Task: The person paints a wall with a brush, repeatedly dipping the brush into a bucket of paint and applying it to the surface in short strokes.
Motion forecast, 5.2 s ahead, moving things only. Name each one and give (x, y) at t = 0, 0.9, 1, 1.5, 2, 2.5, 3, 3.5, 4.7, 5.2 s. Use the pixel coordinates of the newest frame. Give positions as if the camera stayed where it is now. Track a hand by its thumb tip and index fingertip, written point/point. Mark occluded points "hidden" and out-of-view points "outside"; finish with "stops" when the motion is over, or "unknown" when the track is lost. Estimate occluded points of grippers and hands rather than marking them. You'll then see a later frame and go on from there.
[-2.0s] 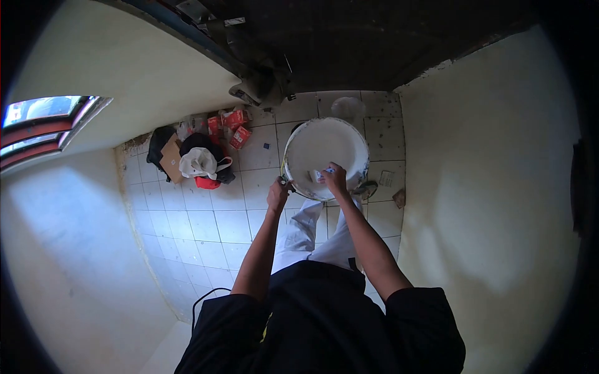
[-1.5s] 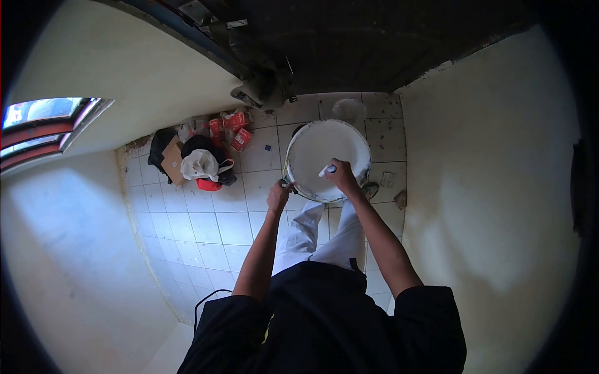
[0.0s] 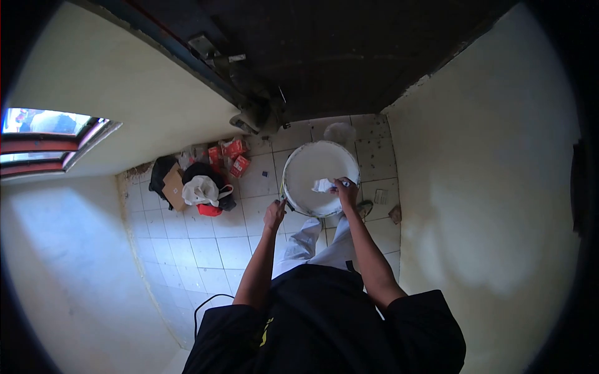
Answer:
paint brush with blue handle: (329, 185) (466, 114) (477, 97) (494, 54) (460, 89) (476, 75) (478, 68) (444, 93) (470, 46) (437, 76)
left hand: (284, 199)/(283, 208) (357, 135)/(362, 140) (370, 128)/(375, 133) (388, 126)/(391, 130) (384, 129)/(388, 134) (388, 122)/(391, 127) (379, 124)/(384, 128) (381, 126)/(385, 130) (373, 123)/(378, 128) (372, 127)/(376, 132)
right hand: (336, 180)/(336, 182) (473, 114)/(476, 114) (481, 97)/(485, 97) (497, 49)/(498, 43) (445, 90)/(443, 86) (457, 78)/(459, 78) (479, 71)/(472, 60) (431, 98)/(431, 95) (470, 48)/(464, 37) (430, 80)/(428, 74)

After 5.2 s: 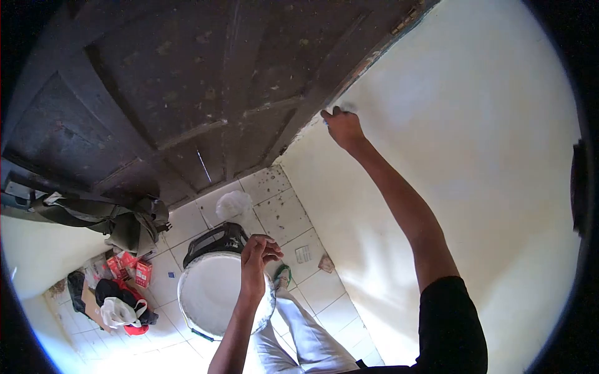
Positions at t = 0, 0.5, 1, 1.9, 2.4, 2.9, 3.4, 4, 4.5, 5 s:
paint brush with blue handle: (341, 112) (405, 75) (368, 94) (434, 81) (367, 137) (454, 74) (356, 102) (391, 65) (364, 153) (495, 60)
left hand: (262, 241)/(271, 243) (274, 235)/(281, 237) (266, 241)/(275, 244) (269, 237)/(277, 240) (271, 239)/(279, 242) (267, 230)/(275, 233) (275, 230)/(282, 233) (278, 239)/(284, 242) (281, 250)/(289, 254) (344, 245)/(352, 250)
right hand: (331, 121)/(327, 114) (387, 89)/(383, 78) (363, 102)/(354, 89) (434, 87)/(428, 70) (341, 151)/(344, 146) (447, 91)/(445, 76) (334, 116)/(335, 112) (390, 71)/(381, 61) (344, 168)/(346, 167) (497, 65)/(489, 54)

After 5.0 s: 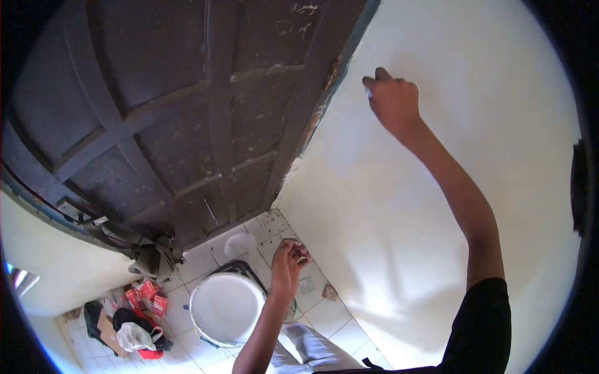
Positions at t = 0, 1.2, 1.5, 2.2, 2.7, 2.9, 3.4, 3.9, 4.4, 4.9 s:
paint brush with blue handle: (376, 90) (349, 273) (338, 288) (342, 324) (309, 335) (292, 337) (262, 329) (257, 317) (264, 317) (274, 327)
left hand: (289, 243)/(295, 247) (284, 269)/(296, 277) (270, 326)/(275, 335) outside outside outside/(233, 371) (203, 354)/(205, 351) (195, 347)/(201, 345) (216, 348)/(215, 350) (233, 348)/(239, 355)
right hand: (378, 93)/(371, 88) (365, 280)/(361, 278) (354, 299)/(352, 297) (362, 327)/(360, 326) (332, 340)/(329, 337) (314, 343)/(313, 338) (284, 334)/(284, 331) (278, 319)/(278, 317) (287, 320)/(287, 318) (299, 332)/(298, 329)

